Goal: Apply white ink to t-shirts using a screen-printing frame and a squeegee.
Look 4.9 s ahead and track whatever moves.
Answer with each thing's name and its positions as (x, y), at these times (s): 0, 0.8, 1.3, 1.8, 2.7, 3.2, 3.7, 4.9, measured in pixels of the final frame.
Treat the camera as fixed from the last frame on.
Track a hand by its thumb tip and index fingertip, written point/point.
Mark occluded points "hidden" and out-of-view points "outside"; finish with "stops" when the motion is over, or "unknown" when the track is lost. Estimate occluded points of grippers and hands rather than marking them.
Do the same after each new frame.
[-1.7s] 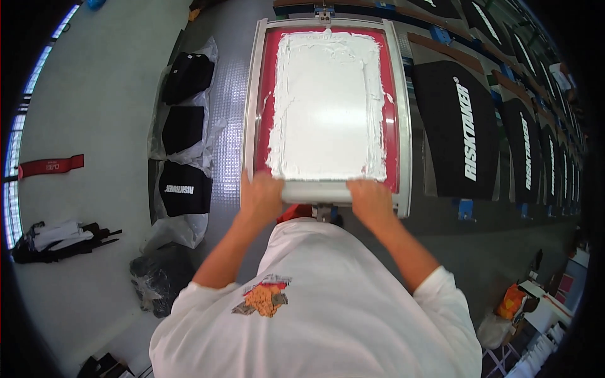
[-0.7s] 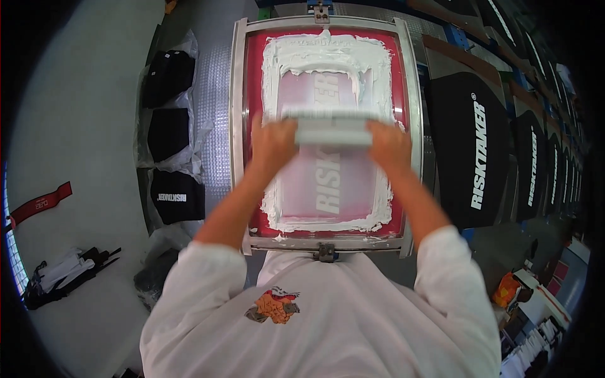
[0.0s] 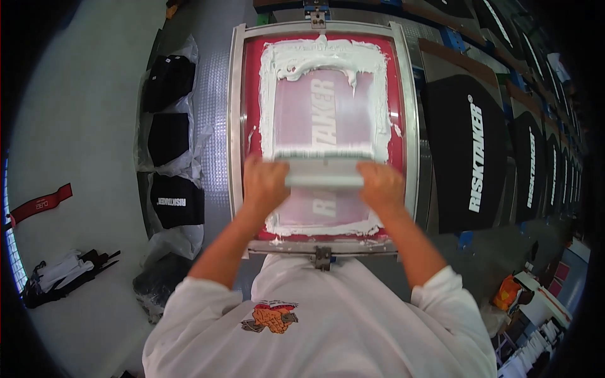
metal-handled squeegee: (324, 172) (333, 21) (334, 124) (320, 182) (249, 143) (257, 144) (271, 137) (331, 231)
red screen-printing frame: (324, 134) (327, 135) (325, 135) (329, 133) (343, 136) (346, 142) (344, 140) (344, 135)
left hand: (280, 175)/(285, 170) (314, 36)/(315, 17) (308, 132)/(316, 120) (305, 198)/(289, 183) (242, 156)/(243, 146) (251, 151)/(253, 143) (268, 144)/(267, 135) (299, 233)/(317, 221)
right hand: (369, 176)/(361, 167) (339, 264)/(339, 265) (317, 256)/(319, 252) (318, 254)/(319, 251) (414, 222)/(402, 221) (422, 220)/(414, 223) (421, 233)/(430, 229) (340, 270)/(347, 254)

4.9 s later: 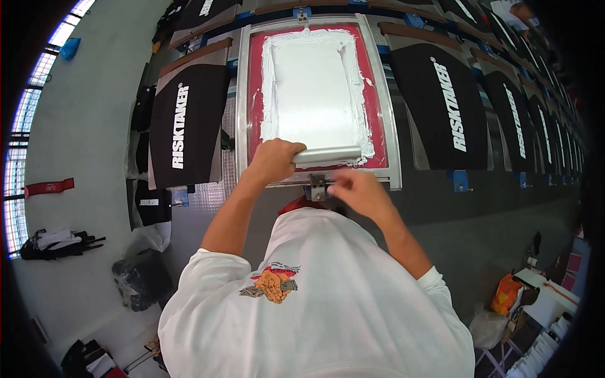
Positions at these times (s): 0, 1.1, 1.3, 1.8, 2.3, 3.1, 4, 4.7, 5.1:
metal-handled squeegee: (317, 156) (321, 169) (318, 89) (316, 172) (312, 38) (313, 39) (258, 115) (317, 98) (400, 104)
red screen-printing frame: (314, 96) (314, 96) (314, 96) (314, 96) (314, 96) (315, 105) (318, 100) (388, 94) (439, 107)
left hand: (289, 161)/(303, 149) (284, 168)/(289, 162) (284, 95)/(287, 89) (277, 172)/(283, 164) (287, 45)/(287, 41) (304, 46)/(309, 34) (258, 112)/(250, 110) (317, 97)/(310, 95) (403, 101)/(391, 100)
right hand: (332, 190)/(335, 178) (359, 168)/(352, 161) (352, 91)/(345, 85) (354, 168)/(345, 161) (342, 44)/(339, 35) (315, 211)/(318, 213) (356, 181)/(357, 183) (458, 159)/(446, 167) (495, 159)/(486, 172)

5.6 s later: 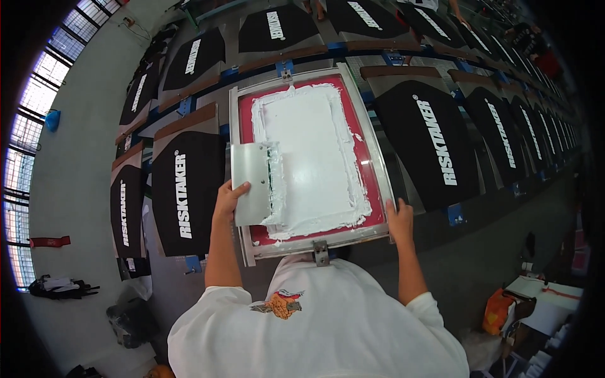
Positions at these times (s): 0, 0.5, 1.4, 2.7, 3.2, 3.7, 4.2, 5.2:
metal-handled squeegee: (251, 183) (295, 109) (320, 224) (298, 118) (314, 221) (299, 96) (292, 88) (270, 179)
left hand: (249, 182)/(247, 179) (283, 118)/(289, 108) (299, 230)/(308, 220) (272, 130)/(271, 126) (280, 228)/(283, 221) (281, 107)/(280, 99) (285, 97)/(286, 84) (275, 186)/(263, 177)
right hand: (390, 199)/(396, 200) (325, 268)/(329, 268) (338, 220)/(338, 203) (329, 113)/(326, 112) (347, 208)/(342, 207) (318, 95)/(314, 79) (325, 270)/(326, 274) (320, 258)/(324, 256)

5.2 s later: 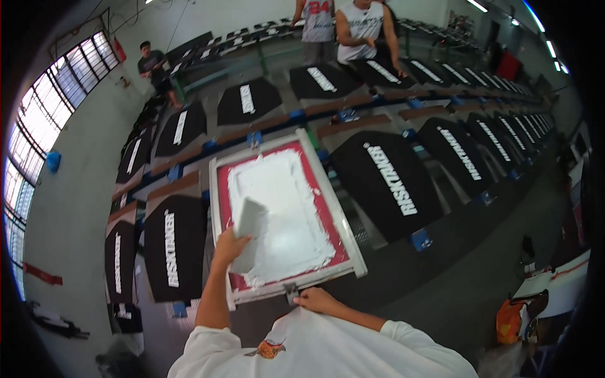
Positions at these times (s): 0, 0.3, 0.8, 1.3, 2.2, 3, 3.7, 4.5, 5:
metal-handled squeegee: (247, 232) (225, 242) (248, 228) (335, 201) (343, 200) (345, 199) (347, 198) (347, 198) (356, 177)
red screen-printing frame: (279, 214) (279, 215) (306, 199) (383, 183) (386, 180) (381, 180) (384, 178) (388, 180) (392, 176)
left hand: (250, 237)/(241, 231) (224, 240)/(224, 240) (249, 230)/(246, 227) (337, 200)/(330, 201) (347, 200)/(338, 200) unknown
right hand: (296, 300)/(302, 299) (350, 237)/(360, 241) (381, 227)/(381, 237) (443, 200)/(440, 211) (430, 232)/(427, 236) (402, 255)/(402, 256) (402, 250)/(403, 253) (403, 253)/(405, 256) (408, 255)/(410, 256)

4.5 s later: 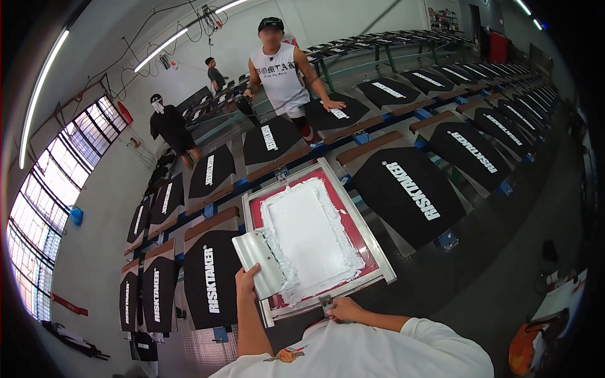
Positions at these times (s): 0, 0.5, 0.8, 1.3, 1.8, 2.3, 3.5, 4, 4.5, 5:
metal-handled squeegee: (258, 264) (255, 248) (273, 200) (297, 216) (312, 271) (319, 283) (306, 266) (265, 265) (266, 264) (279, 245)
left hand: (259, 265)/(257, 264) (257, 249)/(254, 247) (269, 214)/(263, 204) (289, 221)/(293, 213) (295, 281)/(304, 268) (306, 290)/(314, 279) (299, 278)/(296, 265) (267, 272)/(260, 268) (269, 269)/(262, 268) (280, 251)/(273, 249)
right hand: (328, 311)/(334, 313) (331, 314)/(337, 314) (338, 321)/(343, 319) (341, 325)/(345, 324) (333, 311)/(341, 314) (392, 331)/(397, 331) (395, 325)/(403, 320) (331, 312)/(333, 315) stops

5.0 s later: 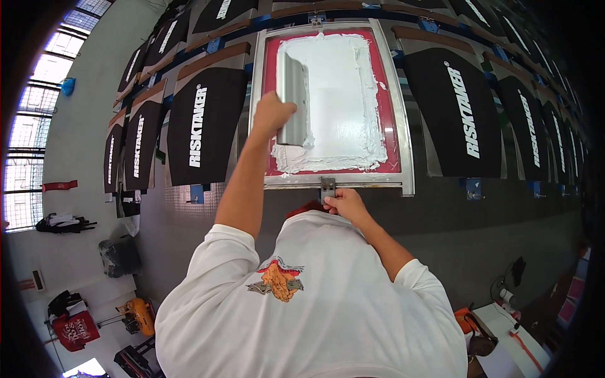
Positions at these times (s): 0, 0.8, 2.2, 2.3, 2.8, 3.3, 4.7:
metal-handled squeegee: (291, 99) (268, 67) (328, 67) (330, 56) (331, 54) (352, 115) (326, 124)
red screen-printing frame: (328, 102) (330, 98) (332, 92) (329, 91) (331, 90) (335, 95) (328, 98)
left hand: (290, 106)/(281, 102) (269, 72)/(259, 68) (305, 57)/(321, 55) (316, 45)/(332, 46) (325, 44)/(338, 48) (343, 102)/(359, 105) (300, 128)/(314, 118)
right hand: (326, 198)/(327, 202) (326, 205)/(331, 209) (324, 212)/(327, 211) (324, 213)/(327, 212) (322, 212)/(328, 216) (322, 208)/(326, 209) (327, 206)/(332, 208)

